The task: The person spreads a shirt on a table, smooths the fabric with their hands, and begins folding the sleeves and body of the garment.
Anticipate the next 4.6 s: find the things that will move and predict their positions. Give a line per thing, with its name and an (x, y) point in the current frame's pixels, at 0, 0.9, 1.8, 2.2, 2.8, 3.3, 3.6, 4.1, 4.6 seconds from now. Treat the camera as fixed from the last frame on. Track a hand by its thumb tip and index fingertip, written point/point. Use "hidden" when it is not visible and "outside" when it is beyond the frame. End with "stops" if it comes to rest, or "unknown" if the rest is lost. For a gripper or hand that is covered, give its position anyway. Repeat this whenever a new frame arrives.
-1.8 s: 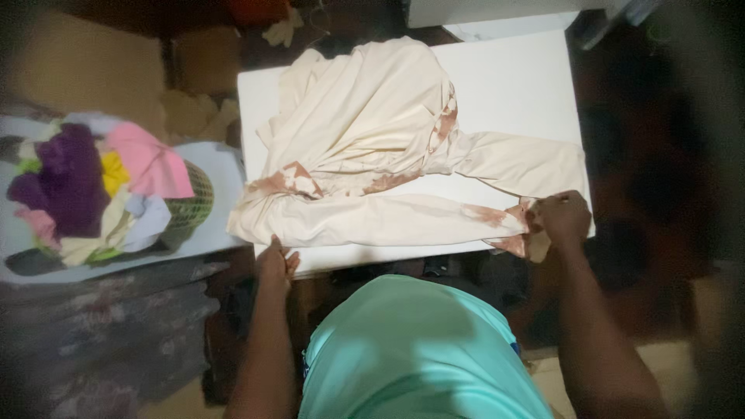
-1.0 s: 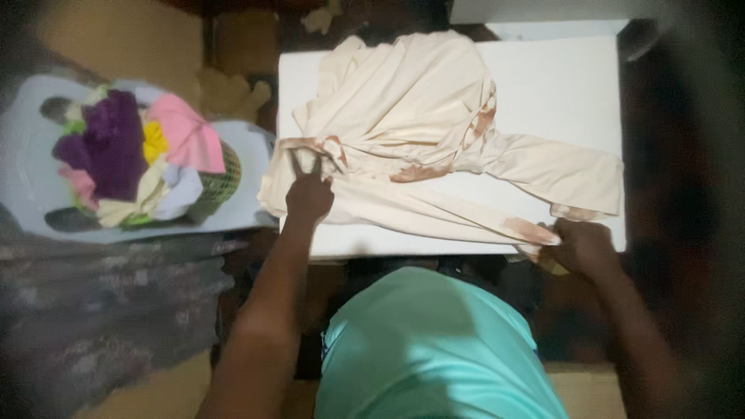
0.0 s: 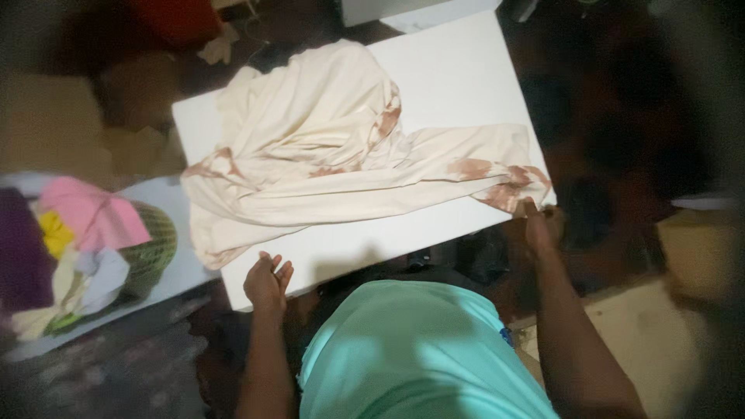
cream long-sleeved shirt with brown patches: (338, 157) (343, 163) (353, 169) (363, 152) (375, 147) (355, 158) (359, 158) (344, 149) (340, 167)
left hand: (262, 252)/(270, 255) (249, 251)/(264, 251) (234, 232)/(247, 242) (224, 179)/(226, 189) (326, 225)/(309, 197) (316, 198)/(304, 198) (322, 206)/(310, 192) (184, 162)/(176, 159) (229, 271)/(229, 270)
right hand: (529, 199)/(543, 206) (544, 182)/(557, 182) (544, 191)/(546, 195) (551, 183)/(558, 182) (560, 185)/(571, 179) (559, 214)/(566, 205) (571, 204)/(608, 183) (577, 157)/(579, 147) (555, 199)/(556, 194)

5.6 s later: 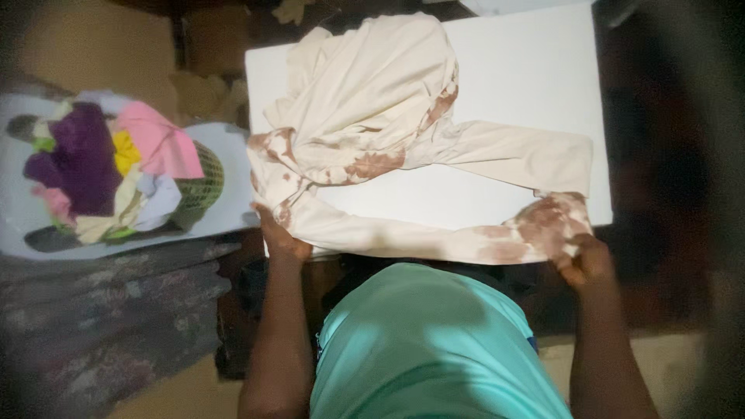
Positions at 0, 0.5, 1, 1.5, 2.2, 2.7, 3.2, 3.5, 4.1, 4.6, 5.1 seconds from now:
cream long-sleeved shirt with brown patches: (384, 145) (381, 152) (402, 88) (325, 120) (349, 113) (401, 39) (337, 122) (337, 134) (341, 144) (337, 142) (335, 146)
left hand: (261, 204)/(290, 190) (263, 196)/(283, 188) (212, 116)/(236, 95) (281, 199)/(277, 202) (284, 141)/(277, 143) (215, 24)/(228, 31) (297, 197)/(297, 194) (298, 190)/(298, 191) (279, 185)/(283, 189) (292, 199)/(291, 204) (267, 185)/(279, 195)
right hand: (570, 235)/(565, 237) (575, 167)/(565, 165) (624, 87)/(613, 78) (579, 197)/(573, 197) (611, 225)/(614, 222) (609, 175)/(611, 173) (574, 204)/(571, 202) (587, 209)/(580, 208) (612, 223)/(602, 223) (600, 217)/(594, 215) (619, 217)/(613, 219)

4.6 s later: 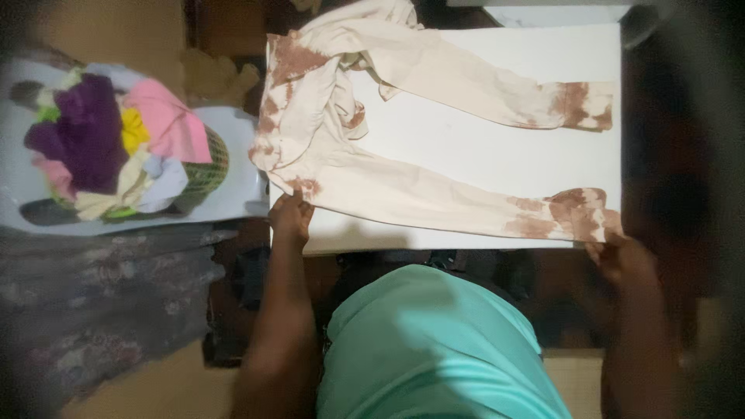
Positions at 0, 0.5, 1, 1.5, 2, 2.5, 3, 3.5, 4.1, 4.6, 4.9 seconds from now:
cream long-sleeved shirt with brown patches: (349, 134) (348, 138) (349, 136) (383, 77) (349, 116) (354, 104) (346, 95) (355, 101) (355, 109) stops
left hand: (299, 189)/(297, 194) (275, 173)/(286, 185) (283, 163)/(295, 169) (199, 91)/(181, 98) (305, 205)/(300, 200) (370, 193)/(347, 153) (341, 156)/(340, 138) (353, 132)/(363, 120) (355, 124)/(353, 113) (349, 193)/(350, 155) (352, 199)/(355, 150)
right hand: (611, 230)/(605, 228) (632, 232)/(625, 234) (616, 230)/(616, 226) (694, 115)/(674, 116) (580, 232)/(582, 233) (472, 200)/(483, 175) (456, 187)/(465, 173) (320, 217)/(319, 188) (317, 226)/(311, 199) (510, 194)/(501, 195) (527, 179)/(526, 183)

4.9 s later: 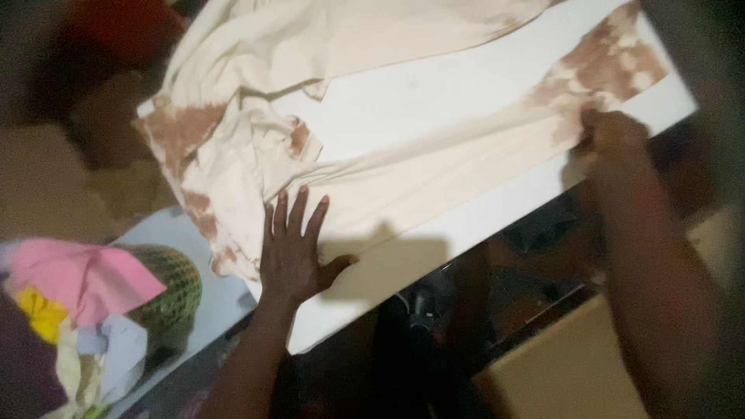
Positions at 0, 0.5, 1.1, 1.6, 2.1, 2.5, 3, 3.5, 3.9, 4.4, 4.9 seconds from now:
cream long-sleeved shirt with brown patches: (297, 140) (300, 140) (293, 159) (289, 160) (300, 157) (301, 155) (297, 161) (289, 164) (293, 161) (285, 153) (280, 156)
left hand: (355, 261)/(325, 198) (351, 253)/(334, 198) (341, 182)/(326, 155) (288, 141)/(280, 143) (295, 133)/(287, 141) (295, 132)/(282, 146) (296, 126)/(286, 143) (282, 123)/(272, 121) (286, 175)/(283, 148) (265, 170)/(271, 163) (253, 173)/(261, 151)
right hand: (581, 110)/(577, 115) (378, 215)/(394, 170) (326, 241)/(338, 196) (327, 248)/(336, 192) (320, 275)/(312, 218) (301, 279)/(300, 253) (280, 285)/(272, 266) (295, 282)/(275, 266) (368, 189)/(398, 134) (297, 215)/(299, 170) (291, 211)/(303, 166)

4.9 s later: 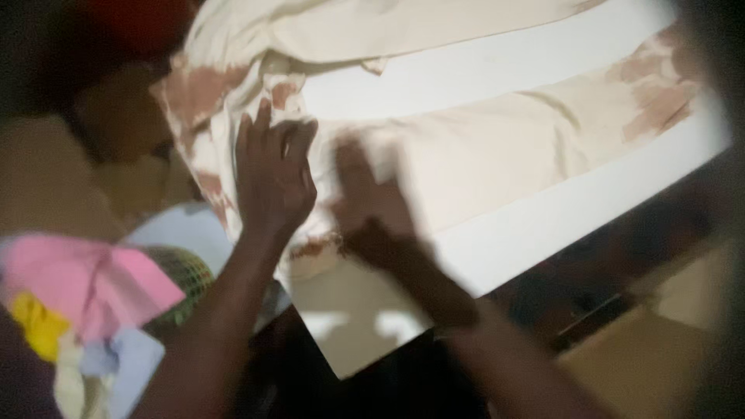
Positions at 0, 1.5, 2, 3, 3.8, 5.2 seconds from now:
cream long-sleeved shirt with brown patches: (328, 130) (370, 112) (404, 113) (406, 105) (374, 114) (365, 116)
left hand: (298, 150)/(308, 123) (445, 198)/(404, 124) (452, 195)/(443, 146) (513, 191)/(480, 116) stops
right hand: (338, 196)/(353, 142) (691, 110)/(684, 119) (730, 61)/(706, 63) outside outside outside

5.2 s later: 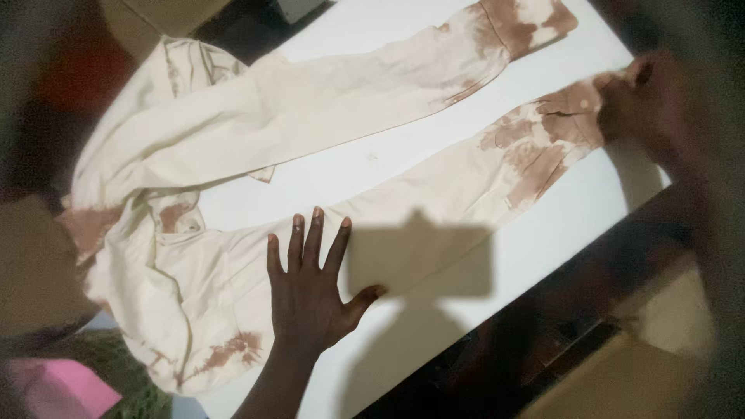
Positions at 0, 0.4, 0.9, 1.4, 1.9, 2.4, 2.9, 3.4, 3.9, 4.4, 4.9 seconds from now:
cream long-sleeved shirt with brown patches: (244, 233) (243, 236) (239, 231) (236, 244) (242, 246) (246, 238) (242, 247) (217, 238) (219, 259) (169, 264) (178, 281)
left hand: (384, 287)/(343, 220) (394, 299)/(341, 219) (398, 306)/(339, 213) (383, 285)/(344, 214) (380, 227)/(352, 197) (389, 193)/(371, 172) (321, 310)/(290, 268) (266, 237)/(253, 234) (202, 252)/(200, 268) (112, 267)/(158, 261) (138, 298)/(127, 281)
right hand: (606, 83)/(623, 88) (581, 96)/(602, 72) (397, 249)/(393, 190) (390, 292)/(401, 237) (414, 278)/(461, 236) (413, 276)/(449, 232) (415, 275)/(459, 236) (301, 310)/(334, 309) (285, 302)/(316, 292) (245, 305)/(261, 298) (205, 383)/(236, 362)

